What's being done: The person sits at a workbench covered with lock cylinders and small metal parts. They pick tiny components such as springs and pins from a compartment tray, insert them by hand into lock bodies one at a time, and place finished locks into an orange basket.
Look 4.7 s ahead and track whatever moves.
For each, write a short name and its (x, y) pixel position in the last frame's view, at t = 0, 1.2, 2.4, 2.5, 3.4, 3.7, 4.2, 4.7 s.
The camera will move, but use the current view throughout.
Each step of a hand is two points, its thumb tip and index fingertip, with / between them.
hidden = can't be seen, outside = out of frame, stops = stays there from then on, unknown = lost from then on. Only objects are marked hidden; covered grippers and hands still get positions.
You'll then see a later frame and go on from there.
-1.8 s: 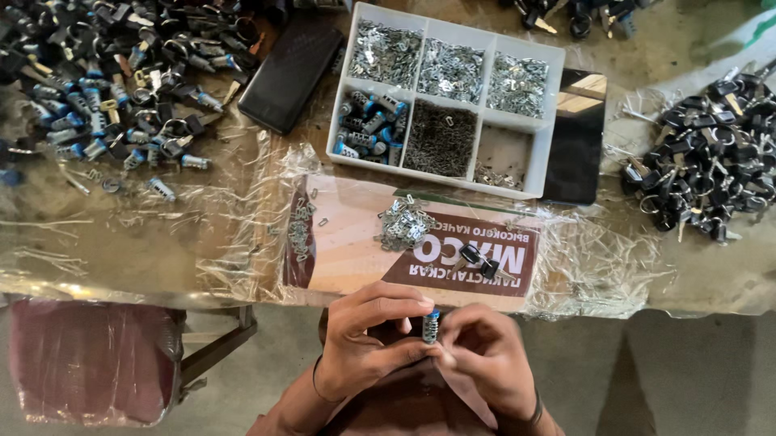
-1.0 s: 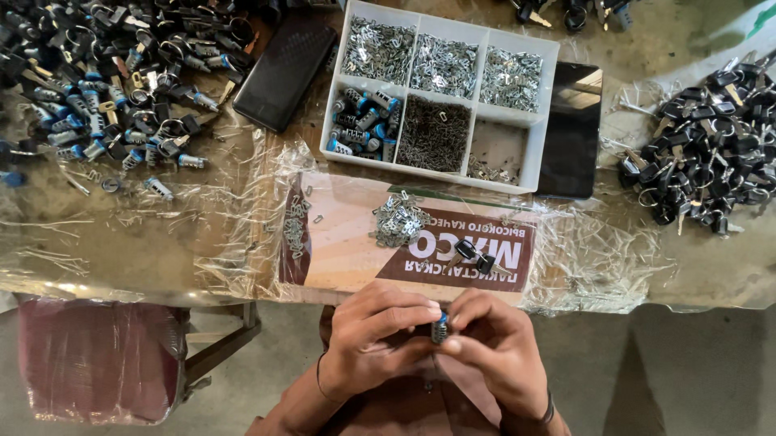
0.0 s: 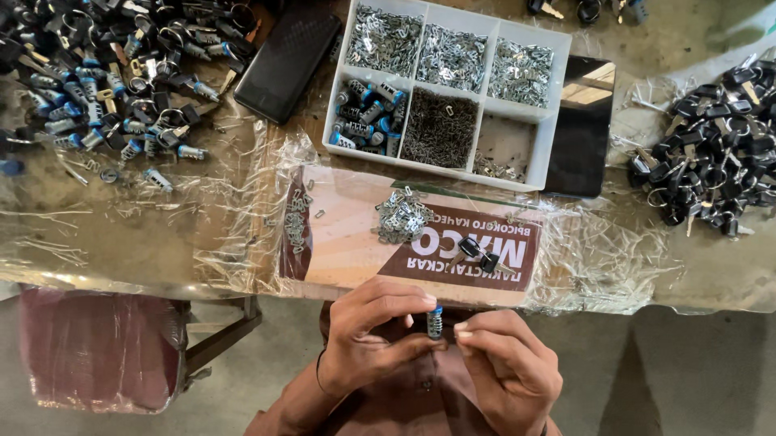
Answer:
metal lock cylinder with blue cap: (435, 321) (447, 316) (421, 302) (426, 304) (410, 298) (431, 306) (427, 288) (432, 294)
black-headed keys on a ring: (479, 254) (479, 254) (468, 302) (461, 300) (458, 299) (453, 303) (457, 288) (454, 293)
left hand: (437, 341)/(428, 301) (441, 335)/(448, 297) (416, 310)/(419, 293) (421, 311)/(422, 295) (403, 302)/(406, 288) (418, 311)/(422, 298) (420, 298)/(419, 277) (429, 300)/(433, 282)
right hand: (460, 336)/(465, 329) (455, 325)/(461, 309) (466, 312)/(475, 295) (461, 312)/(470, 295) (457, 312)/(471, 294) (452, 318)/(458, 301) (453, 297)/(459, 282) (455, 302)/(461, 287)

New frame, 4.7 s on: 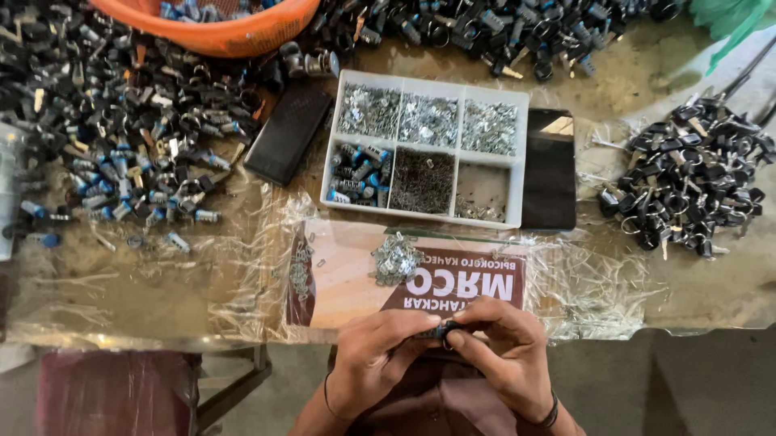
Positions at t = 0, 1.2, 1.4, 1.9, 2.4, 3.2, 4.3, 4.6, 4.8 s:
small heap of metal lock wafers: (299, 268) (310, 255) (307, 259) (309, 261) (310, 262) (313, 271) stops
left hand: (428, 338)/(430, 320) (338, 270)/(280, 224) (336, 284)/(280, 223) (389, 304)/(304, 233) (347, 296)/(273, 224) (312, 304)/(273, 255) (329, 282)/(329, 253) (314, 281)/(315, 256) (309, 293)/(300, 266)
right hand: (456, 338)/(460, 322) (451, 323)/(454, 306) stops

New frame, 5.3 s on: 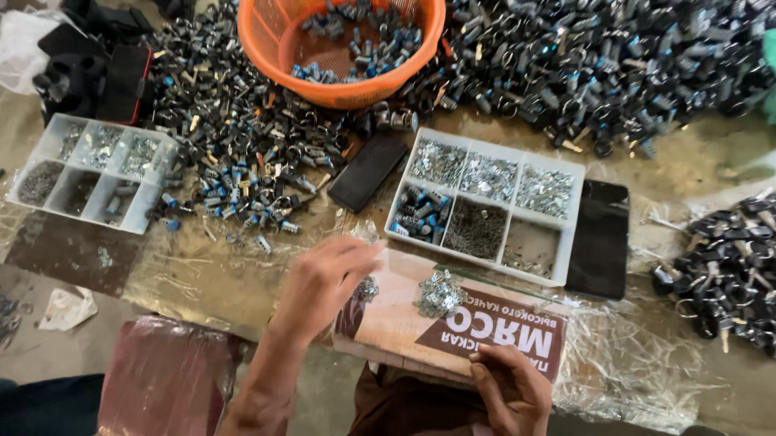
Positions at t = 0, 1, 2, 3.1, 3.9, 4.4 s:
left hand: (374, 269)/(378, 246) (487, 308)/(510, 271) (462, 243)/(461, 207) (465, 248)/(460, 217) stops
right hand: (477, 367)/(482, 347) (528, 293)/(532, 279) (472, 225)/(474, 223) (474, 239)/(476, 236) (476, 245)/(473, 246) (478, 245)/(482, 237)

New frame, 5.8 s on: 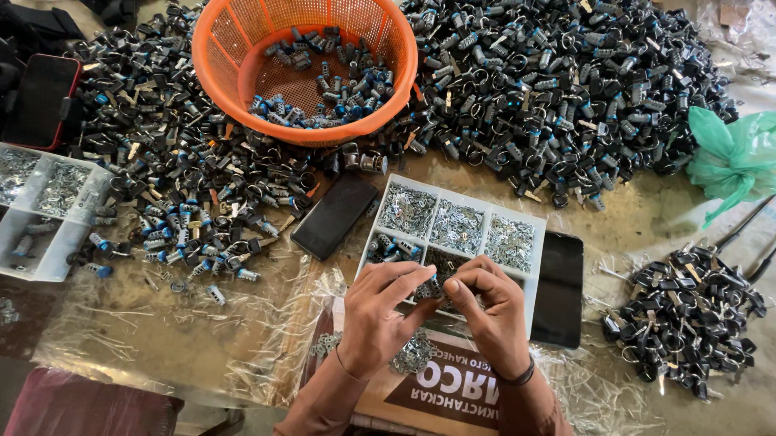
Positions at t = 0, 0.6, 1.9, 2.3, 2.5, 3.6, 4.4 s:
metal lock cylinder with blue cap: (428, 287) (424, 291) (428, 294) (434, 290) (432, 286) (435, 293) (409, 290)
left hand: (435, 301)/(431, 268) (431, 299)/(430, 268) (438, 304)/(431, 273) (441, 301)/(436, 267) (440, 301)/(437, 263) (444, 307)/(437, 274) (415, 310)/(404, 278)
right hand: (449, 283)/(448, 291) (440, 292)/(443, 287) (443, 295)/(445, 290) (443, 286)/(448, 270) (454, 274)/(459, 267) (454, 288)/(451, 287) (500, 317)/(513, 300)

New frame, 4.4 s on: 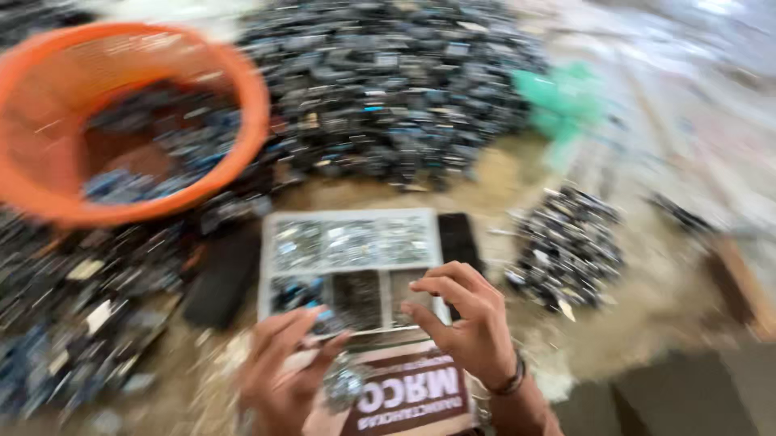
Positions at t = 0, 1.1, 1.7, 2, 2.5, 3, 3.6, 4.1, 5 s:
metal lock cylinder with blue cap: (327, 322) (286, 368) outside (368, 434) outside outside outside outside outside
black-headed keys on a ring: hidden (528, 350) (501, 341) stops
left hand: (341, 338)/(317, 313) (311, 389)/(286, 362) outside/(473, 435) outside/(359, 419) outside/(326, 427) outside/(378, 435) outside/(415, 435) outside outside/(390, 427)
right hand: (420, 312)/(426, 292) (520, 359)/(528, 336) (480, 431)/(475, 415) (420, 423)/(428, 385) outside/(383, 390) outside outside outside (405, 434)/(428, 364)

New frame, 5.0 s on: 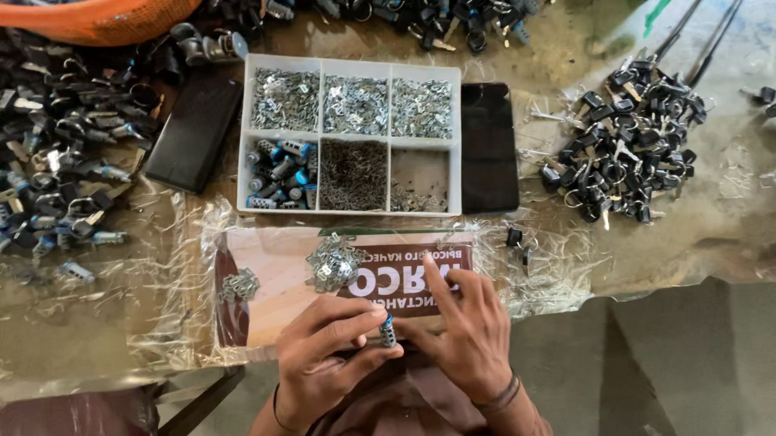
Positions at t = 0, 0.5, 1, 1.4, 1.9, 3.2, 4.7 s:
metal lock cylinder with blue cap: (387, 331) (418, 347) (423, 359) (421, 366) (196, 367) (349, 350) (283, 351)
left hand: (397, 350)/(380, 314) (422, 368)/(412, 326) (426, 379)/(418, 338) (422, 384)/(418, 347) (223, 372)/(173, 350) (361, 368)/(337, 332) (301, 367)/(267, 338)
right hand: (397, 324)/(431, 260) (448, 341)/(452, 333) (432, 359)/(435, 348) (421, 355)/(424, 333) (301, 337)/(297, 285) (387, 331)/(392, 330) (308, 329)/(302, 294)

